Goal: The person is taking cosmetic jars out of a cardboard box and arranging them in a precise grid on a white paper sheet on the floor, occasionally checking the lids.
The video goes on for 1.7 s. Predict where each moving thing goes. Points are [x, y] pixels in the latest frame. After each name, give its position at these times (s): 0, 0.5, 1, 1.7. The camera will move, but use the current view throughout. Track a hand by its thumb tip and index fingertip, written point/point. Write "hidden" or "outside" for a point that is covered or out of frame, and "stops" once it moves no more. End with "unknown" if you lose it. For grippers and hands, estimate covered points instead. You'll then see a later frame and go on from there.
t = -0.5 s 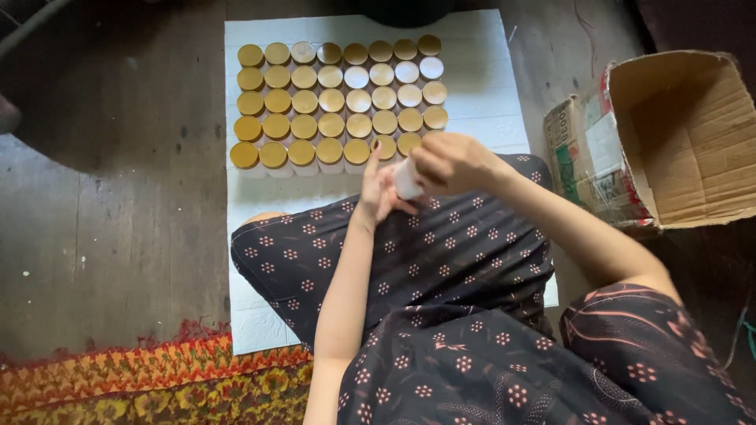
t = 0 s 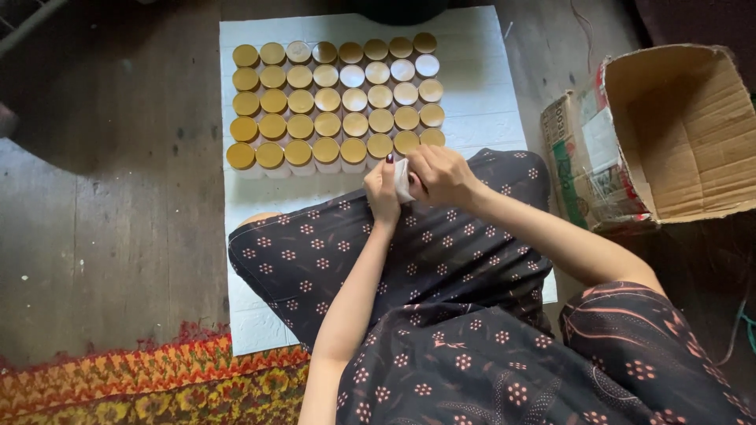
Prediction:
white cosmetic jar with gold lid: [405, 179] [409, 168] [410, 181] [442, 138]
left hand: [391, 153]/[401, 177] [398, 160]/[397, 154] [395, 152]/[409, 177] [401, 148]/[411, 148]
right hand: [409, 174]/[410, 159] [427, 150]/[426, 145] [423, 176]/[418, 158] [442, 159]/[455, 117]

